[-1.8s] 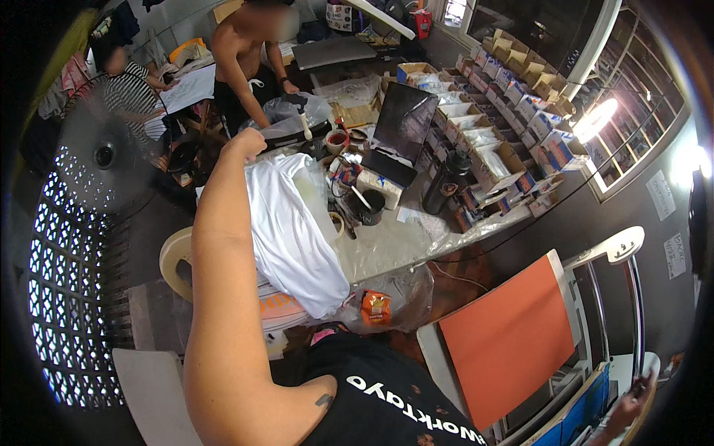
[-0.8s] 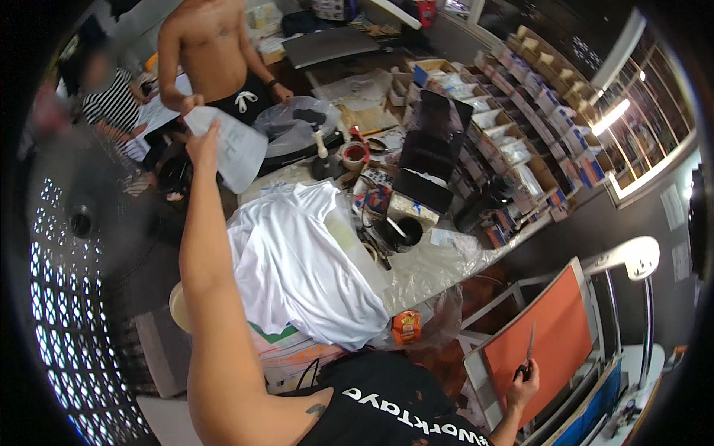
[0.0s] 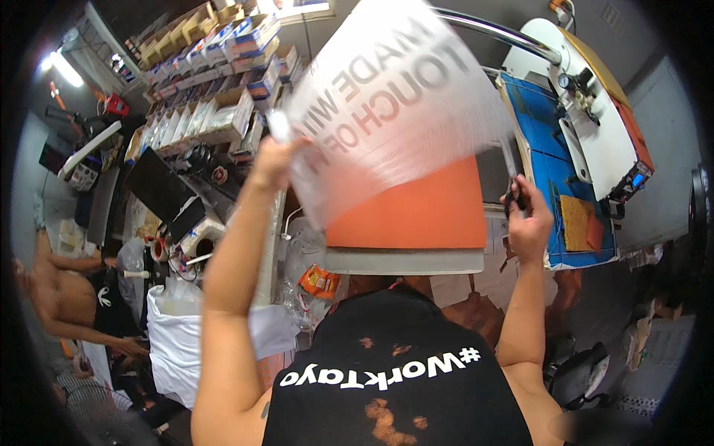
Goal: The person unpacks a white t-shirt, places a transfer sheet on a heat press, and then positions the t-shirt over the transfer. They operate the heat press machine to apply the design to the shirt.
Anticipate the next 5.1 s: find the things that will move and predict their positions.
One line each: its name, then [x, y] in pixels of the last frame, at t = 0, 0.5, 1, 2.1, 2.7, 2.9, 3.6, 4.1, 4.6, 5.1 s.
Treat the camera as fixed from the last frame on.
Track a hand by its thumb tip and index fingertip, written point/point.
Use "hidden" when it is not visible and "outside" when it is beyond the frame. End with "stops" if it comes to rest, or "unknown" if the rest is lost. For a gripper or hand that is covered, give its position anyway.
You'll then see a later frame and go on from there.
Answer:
black-handled scissors: [513, 181] [464, 225] [378, 190] [383, 184] [383, 184] [383, 182] [383, 180] [382, 182] stops
transfer sheet with bold 'Made with touch of' text: [390, 106] [386, 166] [145, 197] [93, 311] [146, 216] [122, 204] [138, 261] [101, 254] [54, 292] [56, 283]
left hand: [306, 137]/[306, 135] [347, 176]/[342, 165] [125, 253]/[115, 242] [84, 330]/[77, 322] [112, 260]/[101, 244] [110, 268]/[102, 261] [119, 258]/[112, 258] [77, 257]/[73, 259] unknown
right hand: [511, 200]/[517, 178] [468, 245]/[472, 227] [387, 206]/[385, 185] [393, 204]/[391, 178] [392, 203]/[391, 178] [393, 203]/[392, 178] [393, 200]/[392, 175] [387, 200]/[388, 175] [390, 206]/[390, 178] [387, 206]/[387, 178]

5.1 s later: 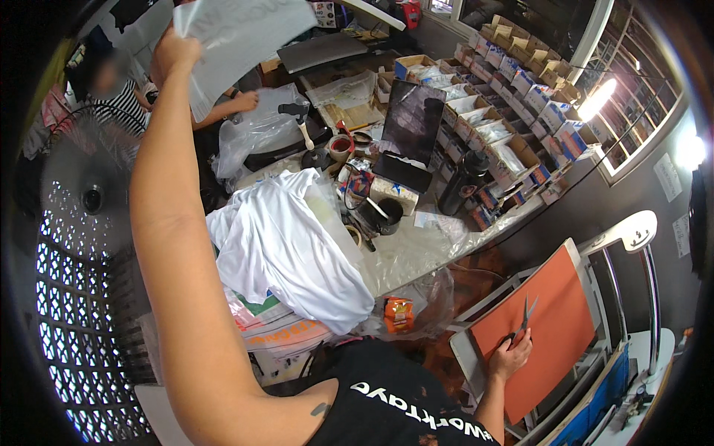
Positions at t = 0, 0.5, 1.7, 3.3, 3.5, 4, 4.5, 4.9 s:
black-handled scissors: [523, 326] [524, 331] [612, 403] hidden hidden hidden hidden hidden
transfer sheet with bold 'Made with touch of' text: [243, 39] [281, 150] hidden hidden hidden hidden hidden hidden
transfer sheet with 'Less Work More Tennis' text: hidden [276, 61] [371, 169] [532, 334] [540, 338] stops
left hand: [192, 32]/[179, 30] [236, 117]/[238, 114] [420, 118]/[433, 98] [508, 292]/[512, 280] [518, 295]/[524, 284] [498, 333]/[515, 320] stops
right hand: [510, 342]/[532, 330] [513, 346]/[534, 334] [604, 407]/[621, 397] [517, 394]/[526, 392] stops

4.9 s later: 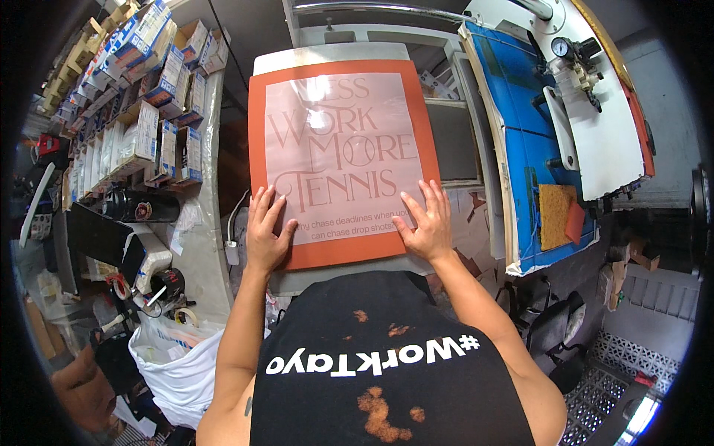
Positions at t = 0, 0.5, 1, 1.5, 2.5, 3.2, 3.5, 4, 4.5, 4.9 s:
right hand: [397, 219]/[406, 195] [397, 220]/[405, 194] [397, 220]/[406, 194] [397, 220]/[406, 194] [446, 442]/[430, 443] [391, 208]/[399, 179] [391, 208]/[400, 179] [392, 209]/[401, 180] [396, 205]/[402, 181] [374, 199]/[377, 186]

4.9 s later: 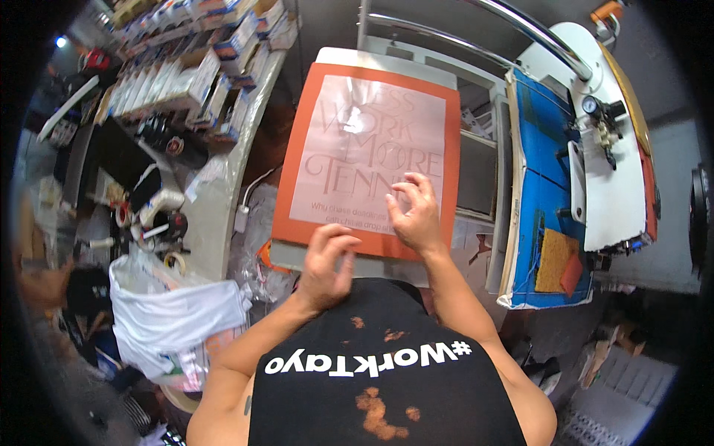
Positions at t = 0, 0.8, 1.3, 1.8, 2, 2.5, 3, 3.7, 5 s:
white t-shirt: [173, 321] [158, 321] [114, 416] [308, 393] [348, 364] [361, 307] [343, 245] [363, 200] [363, 213]
small orange rubber pad: [570, 274] [570, 274] [570, 274] [570, 274] [570, 274] [570, 274] [570, 274] [570, 274] [568, 289]
left hand: [351, 256]/[355, 243] [126, 339]/[129, 348] [113, 393]/[122, 383] [197, 360]/[192, 348] [172, 306]/[182, 298] [205, 262]/[201, 257] [189, 176]/[181, 176] [255, 187]/[269, 188] [244, 192]/[246, 189]
right hand: [391, 201]/[397, 190] [266, 293]/[262, 289] [206, 296]/[188, 268] [406, 325]/[408, 313] [466, 306]/[470, 296] [499, 305]/[503, 301] [544, 241]/[540, 238] [473, 229]/[463, 225] [585, 301]/[580, 301]

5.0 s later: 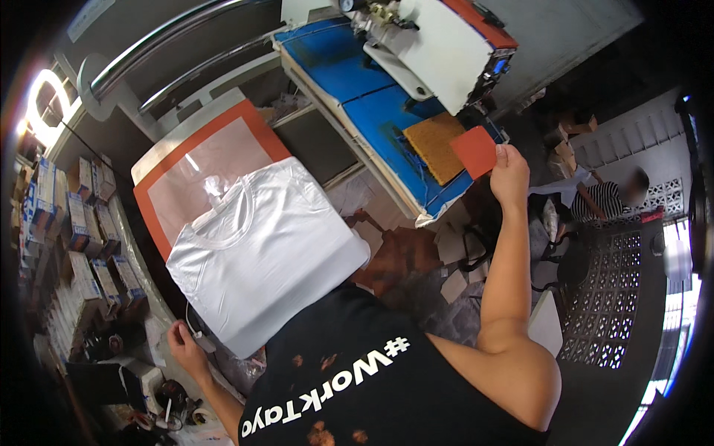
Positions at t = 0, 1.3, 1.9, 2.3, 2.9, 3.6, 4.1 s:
white t-shirt: [268, 254] [261, 268] [266, 263] [266, 265] [266, 265] [263, 260] [266, 253]
small orange rubber pad: [475, 152] [159, 220] [216, 198] hidden hidden hidden hidden
left hand: [181, 326]/[181, 322] [146, 233]/[145, 227] [206, 202]/[207, 197] [208, 215]/[202, 215] [212, 226]/[210, 215] [183, 250]/[177, 242] [190, 320]/[188, 316]
right hand: [499, 147]/[495, 151] [232, 217]/[231, 196] [233, 203]/[230, 195] [235, 197]/[232, 195] [242, 201]/[234, 195] [236, 220]/[229, 199] [242, 213]/[233, 192]

